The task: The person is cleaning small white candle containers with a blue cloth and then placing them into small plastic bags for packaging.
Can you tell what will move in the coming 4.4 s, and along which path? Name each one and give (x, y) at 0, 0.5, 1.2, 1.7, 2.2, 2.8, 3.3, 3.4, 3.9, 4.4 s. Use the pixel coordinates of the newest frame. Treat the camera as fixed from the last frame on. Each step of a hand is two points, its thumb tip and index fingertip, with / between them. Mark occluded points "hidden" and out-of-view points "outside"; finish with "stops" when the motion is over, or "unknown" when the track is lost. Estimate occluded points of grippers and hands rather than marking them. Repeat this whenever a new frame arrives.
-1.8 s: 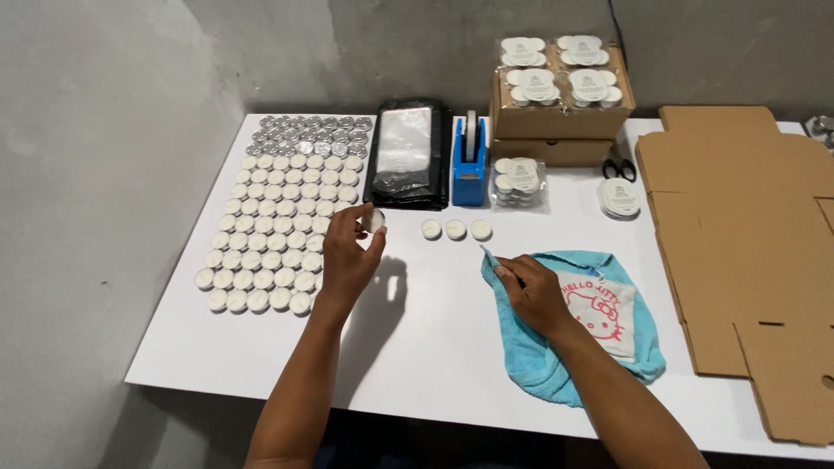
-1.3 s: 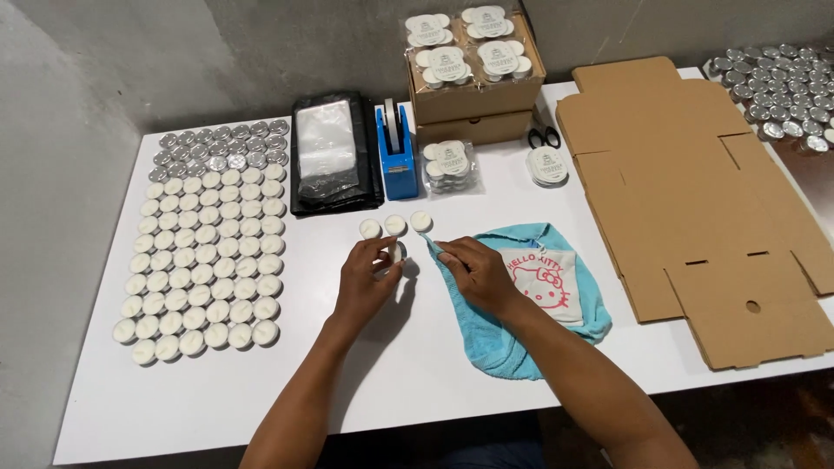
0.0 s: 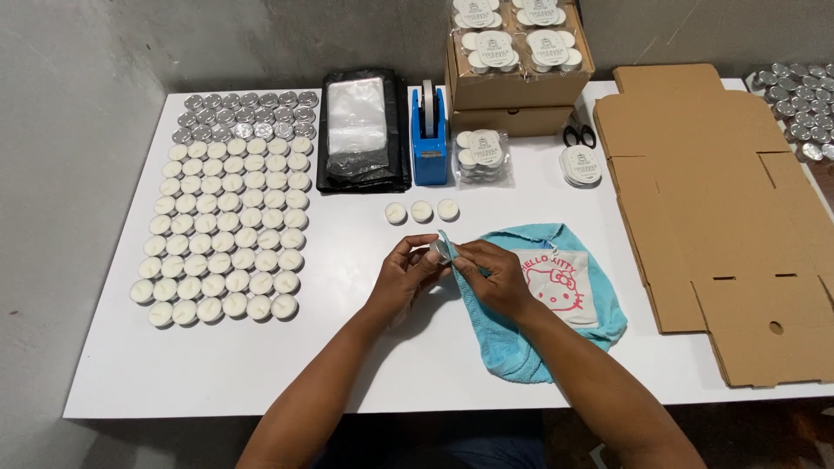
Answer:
white tealight candle: (440, 251) (440, 254) (446, 274) (442, 256) (440, 255) (447, 272) (436, 253) (420, 241) (373, 213) (366, 213)
left hand: (437, 254)/(437, 239) (447, 255)/(442, 241) (450, 277)/(446, 245) (436, 253)/(438, 241) (443, 256)/(436, 247) (457, 272)/(451, 250) (440, 262)/(432, 233) (428, 252)/(415, 222) (377, 223)/(363, 195) (369, 221)/(359, 195)
right hand: (456, 256)/(449, 245) (453, 262)/(448, 250) (462, 256)/(449, 250) (459, 262)/(449, 248) (453, 263)/(449, 250) (455, 270)/(449, 257) (455, 270)/(446, 257) (452, 274)/(443, 263) (462, 268)/(459, 260) (465, 261)/(463, 256)

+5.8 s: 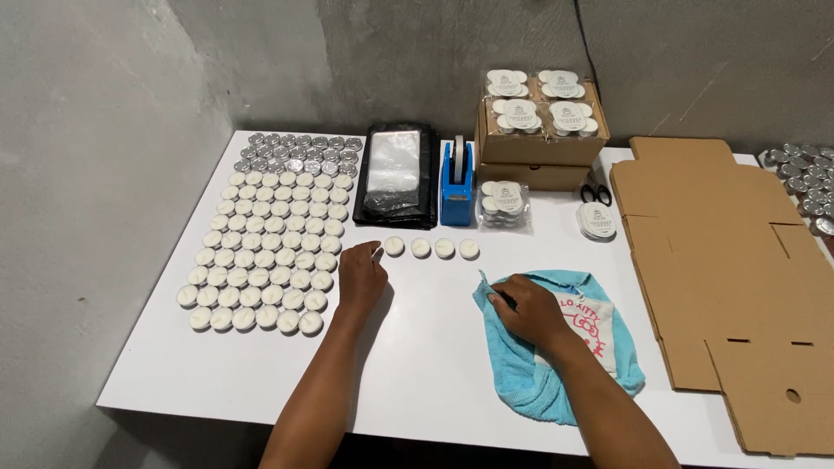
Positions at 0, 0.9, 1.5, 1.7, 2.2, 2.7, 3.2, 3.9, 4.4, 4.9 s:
white tealight candle: (469, 249) (469, 249) (469, 249) (469, 249) (469, 249) (469, 249) (469, 249) (470, 252) (461, 281) (438, 297)
small clear plastic bag: hidden hidden hidden (398, 166) (395, 277) (425, 306) (424, 304) (423, 305) (430, 308) (428, 310)
left hand: (366, 261)/(378, 245) (386, 201)/(385, 181) (378, 196)/(380, 195) (378, 205)/(380, 201) (393, 303)/(399, 290) (436, 303)/(443, 282) (428, 298)/(426, 281) (419, 280)/(417, 277) (427, 278)/(426, 277) (425, 280)/(425, 277)
right hand: (493, 296)/(492, 289) (508, 284)/(509, 283) (509, 285)/(511, 283) (510, 286)/(510, 283) (507, 285)/(509, 281) (492, 291)/(492, 283) (493, 280)/(501, 262) (472, 267)/(478, 248) (462, 301)/(462, 277) (468, 308)/(454, 283)

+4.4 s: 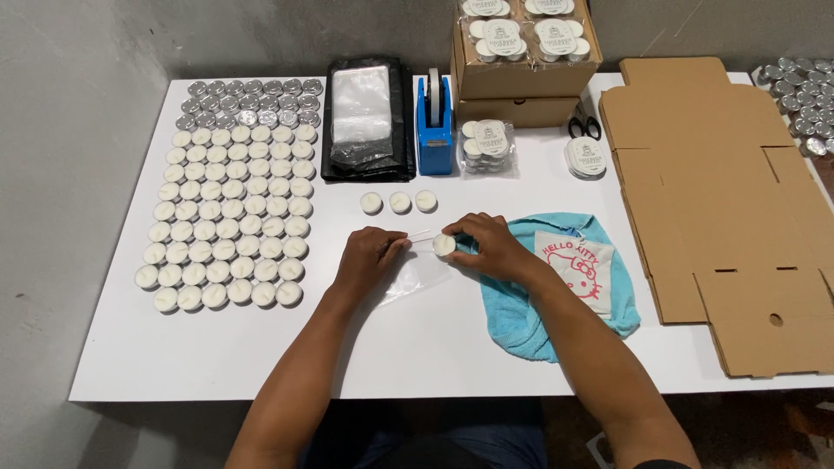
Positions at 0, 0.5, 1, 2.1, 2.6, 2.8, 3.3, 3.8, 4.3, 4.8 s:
white tealight candle: (400, 202) (400, 202) (400, 202) (400, 202) (400, 202) (400, 202) (400, 202) (400, 202) (396, 204) (422, 253)
white tealight candle: (426, 201) (426, 201) (426, 201) (444, 236) (436, 248) (431, 251) (421, 254) (373, 261) stops
white tealight candle: (444, 244) (367, 293) stops
small clear plastic bag: (413, 268) (412, 270) (388, 270) (393, 267) (407, 272) (407, 274) (406, 274) (376, 280) (373, 274) (386, 276)
left hand: (407, 237)/(407, 235) (405, 240)/(405, 235) (385, 244)/(386, 236) (391, 241)/(393, 237) (405, 245)/(408, 242) (405, 246)/(409, 242) (405, 246)/(407, 243) (372, 258)/(368, 254) (359, 253)/(357, 252) (372, 250)/(374, 252)
right hand: (446, 258)/(445, 232) (453, 264)/(437, 239) (473, 219)/(469, 217) (448, 248)/(445, 223) (440, 261)/(434, 231) (440, 263)/(434, 233) (440, 254)/(431, 234) (450, 227)/(449, 215) (396, 221)/(393, 194) (428, 266)/(419, 239)

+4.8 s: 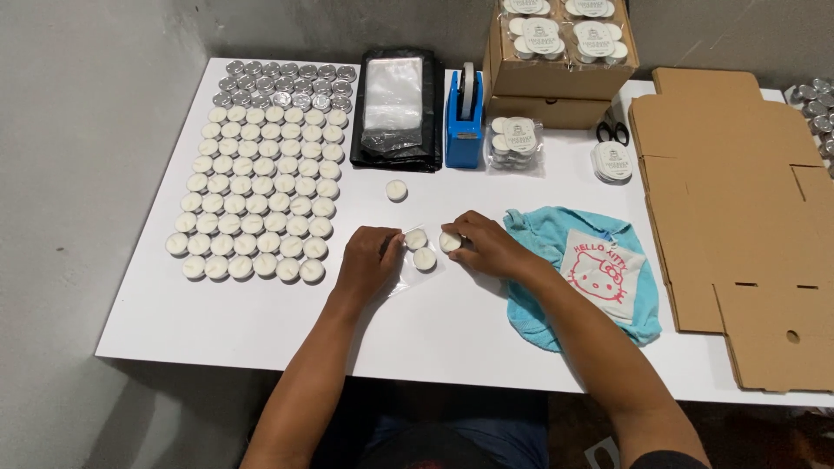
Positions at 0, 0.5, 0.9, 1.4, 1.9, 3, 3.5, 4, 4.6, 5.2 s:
white tealight candle: (396, 190) (396, 190) (396, 190) (396, 190) (437, 218) (436, 242) (432, 247) (425, 248) stops
white tealight candle: (450, 241) (446, 257) (423, 256) (423, 256) (423, 256) (451, 265) (440, 269) (434, 268) (433, 269) (438, 260)
white tealight candle: (424, 259) (424, 259) (424, 259) (424, 259) (424, 259) (438, 268) (424, 272) (418, 272) (415, 274) (418, 268)
small clear plastic bag: (410, 262) (418, 265) (411, 266) (393, 263) (403, 263) (429, 258) stops
left hand: (400, 235)/(400, 238) (406, 236)/(407, 237) (401, 238)/(401, 236) (381, 238)/(378, 238) (391, 238)/(387, 236) (426, 275)/(410, 233) (431, 281)/(419, 232) (434, 280)/(421, 234) (433, 278)/(421, 233) (436, 261)/(411, 234)
right hand: (453, 255)/(446, 229) (452, 270)/(445, 246) (456, 252)/(452, 235) (411, 196)/(399, 173) (440, 229)/(431, 209) (460, 261)/(455, 239) (453, 267)/(448, 246) (447, 267)/(446, 248) (452, 261)/(451, 252) (517, 217)/(512, 215)

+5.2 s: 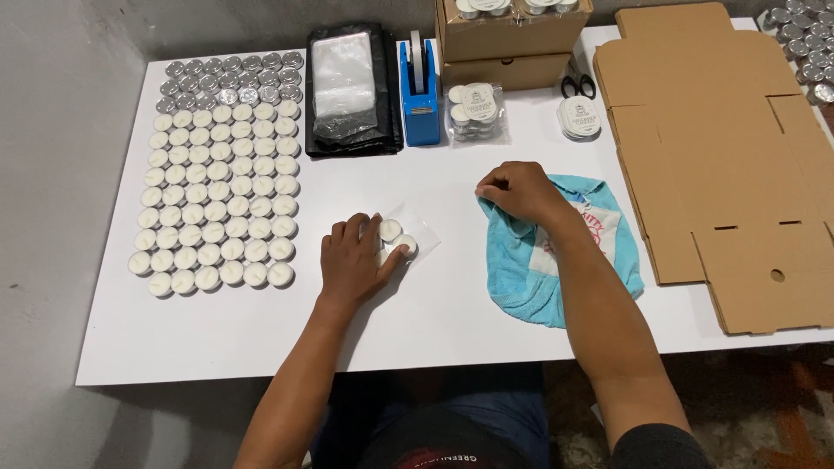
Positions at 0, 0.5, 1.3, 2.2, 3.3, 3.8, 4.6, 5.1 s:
white tealight candle: (384, 257) (400, 258) (407, 264) (407, 264) (407, 264) (407, 264) (408, 262) hidden
small clear plastic bag: (397, 242) (393, 250) (398, 257) (400, 257) (395, 260) (396, 260) (399, 251) (396, 221)
round white printed label: (580, 115) (580, 115) (580, 116) (479, 155) (393, 237) (393, 241) (393, 239) hidden
left hand: (403, 247)/(378, 221) (403, 259)/(370, 236) (372, 213)/(370, 207) (365, 216)/(371, 214) (366, 219)/(371, 217) (365, 217)/(369, 210) (365, 217)/(371, 220) (362, 204)/(365, 207)
right hand: (484, 190)/(479, 188) (551, 138)/(545, 135) (593, 119)/(601, 119) (481, 155)/(483, 125) (400, 212)/(396, 213) (408, 190)/(407, 197) (422, 217)/(420, 220) (429, 203)/(424, 201)

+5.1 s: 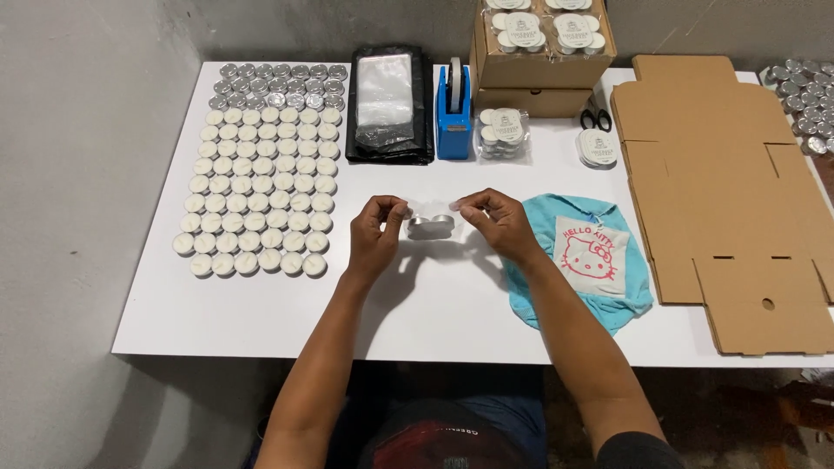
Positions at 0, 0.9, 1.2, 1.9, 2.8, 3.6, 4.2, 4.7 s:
small clear plastic bag: (430, 221) (440, 235) (441, 234) (437, 235) (442, 237) (447, 214) (446, 212) (444, 252)
left hand: (401, 204)/(403, 207) (407, 205)/(412, 207) (414, 215)/(416, 204) (431, 255)/(431, 222) (433, 240)/(434, 216) (412, 196)/(419, 185) (422, 201)/(421, 188) (418, 270)/(415, 251)
right hand: (462, 208)/(458, 206) (457, 208)/(456, 209) (464, 202)/(463, 206) (447, 252)/(443, 215) (455, 231)/(452, 215) (468, 198)/(468, 192) (472, 199)/(473, 191) (469, 259)/(467, 255)

